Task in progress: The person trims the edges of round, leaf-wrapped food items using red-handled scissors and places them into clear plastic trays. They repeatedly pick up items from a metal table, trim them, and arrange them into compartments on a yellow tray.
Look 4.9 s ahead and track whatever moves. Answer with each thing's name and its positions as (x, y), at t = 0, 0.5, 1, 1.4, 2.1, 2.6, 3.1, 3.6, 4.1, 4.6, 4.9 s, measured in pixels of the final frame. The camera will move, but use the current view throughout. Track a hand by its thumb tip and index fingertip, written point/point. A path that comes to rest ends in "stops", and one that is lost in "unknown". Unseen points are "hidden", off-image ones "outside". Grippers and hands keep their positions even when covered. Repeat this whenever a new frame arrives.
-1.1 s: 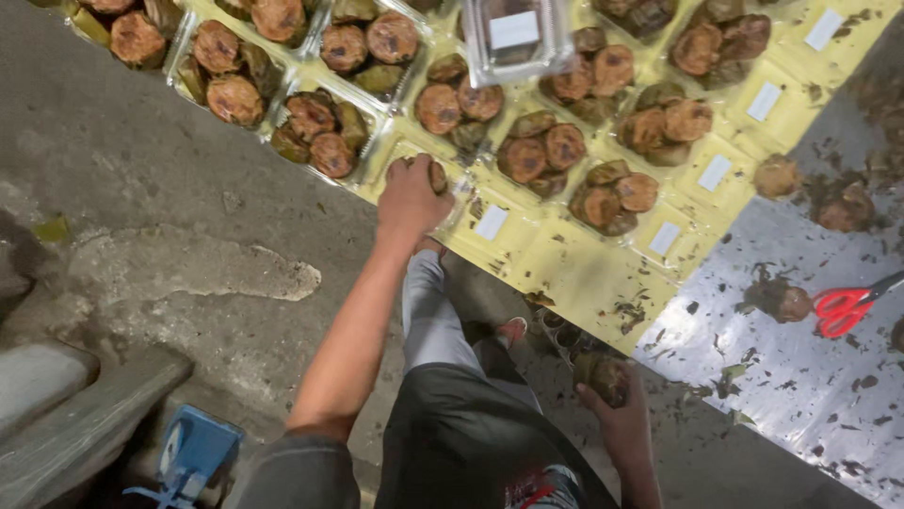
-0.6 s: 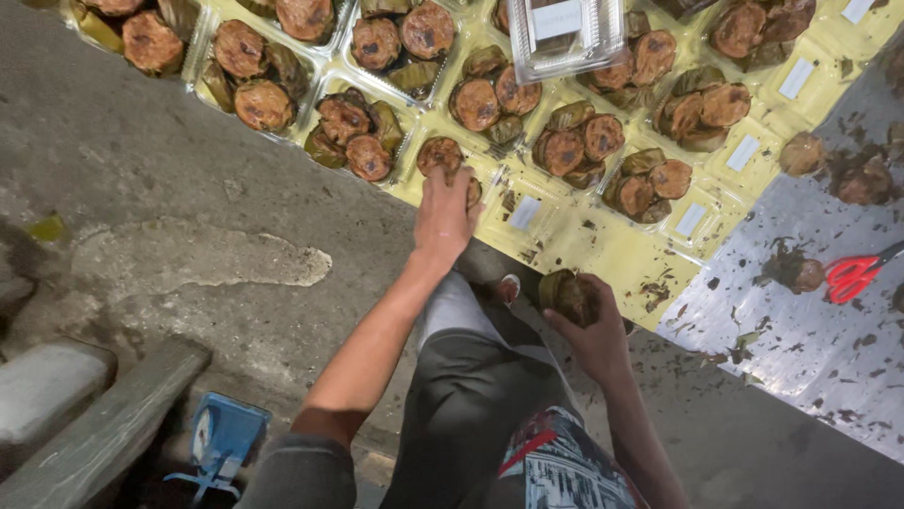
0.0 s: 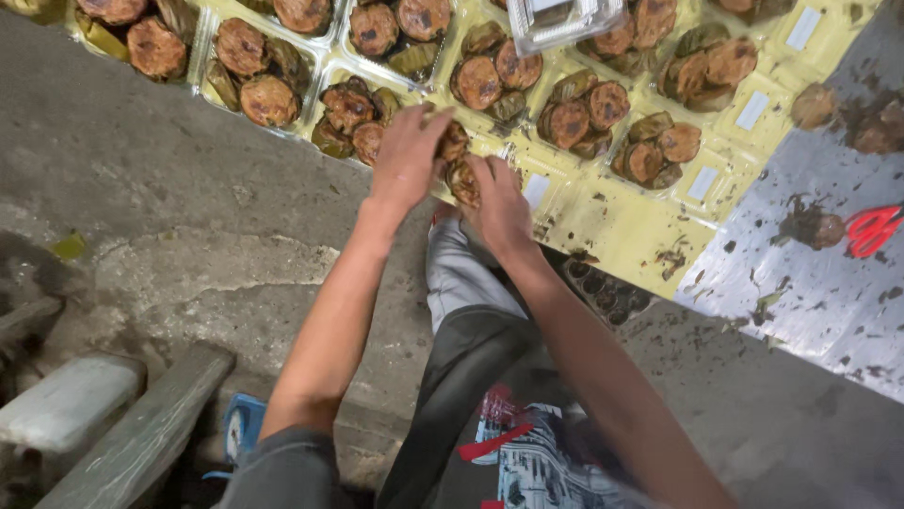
red-handled scissors: (881, 226) (881, 226) (881, 226) (881, 226) (881, 226) (881, 212) (846, 314) (824, 327) (820, 336) (746, 280) (773, 259)
round leaf-wrapped cake: (822, 229) (822, 229) (822, 229) (822, 229) (804, 250) outside outside outside outside (823, 268) (767, 273)
round cake in green leaf wrap: (501, 230) (429, 199) (410, 172) (410, 170) hidden hidden hidden hidden hidden hidden hidden
left hand: (432, 156)/(447, 106) (435, 197)/(432, 178) (444, 170)/(409, 152) (430, 183)/(398, 157) (746, 215)/(729, 200) (894, 263)/(883, 243) outside outside outside (788, 290)/(822, 250) (749, 292)/(753, 247)
right hand: (461, 206)/(469, 157) (433, 242)/(453, 171) (592, 285)/(606, 258) (787, 266)/(778, 260) (804, 251)/(799, 239) (856, 216)/(889, 224) (874, 325)/(847, 295) (851, 335)/(826, 316) (850, 338)/(828, 330) (768, 295)/(775, 287) (783, 273)/(779, 261)

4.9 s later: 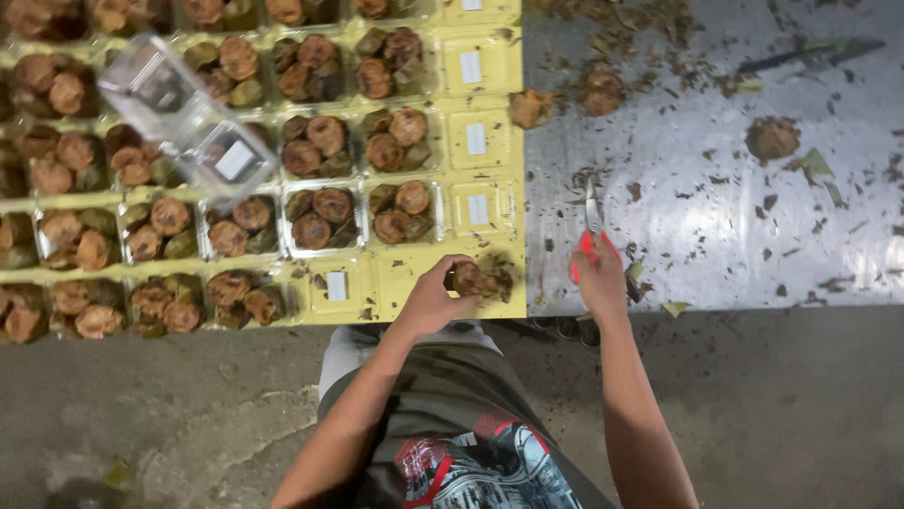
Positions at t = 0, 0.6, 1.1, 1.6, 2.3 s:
round leaf-wrapped cake: (476, 280) (266, 296) (247, 295) (230, 295) (216, 303)
left hand: (480, 301)/(472, 259) (273, 390)/(269, 378) (223, 457)/(228, 455) (246, 484)/(259, 480) outside
right hand: (573, 255)/(575, 243) (286, 292)/(279, 267) (255, 294)/(250, 264) (242, 299)/(238, 268) (233, 301)/(231, 280)

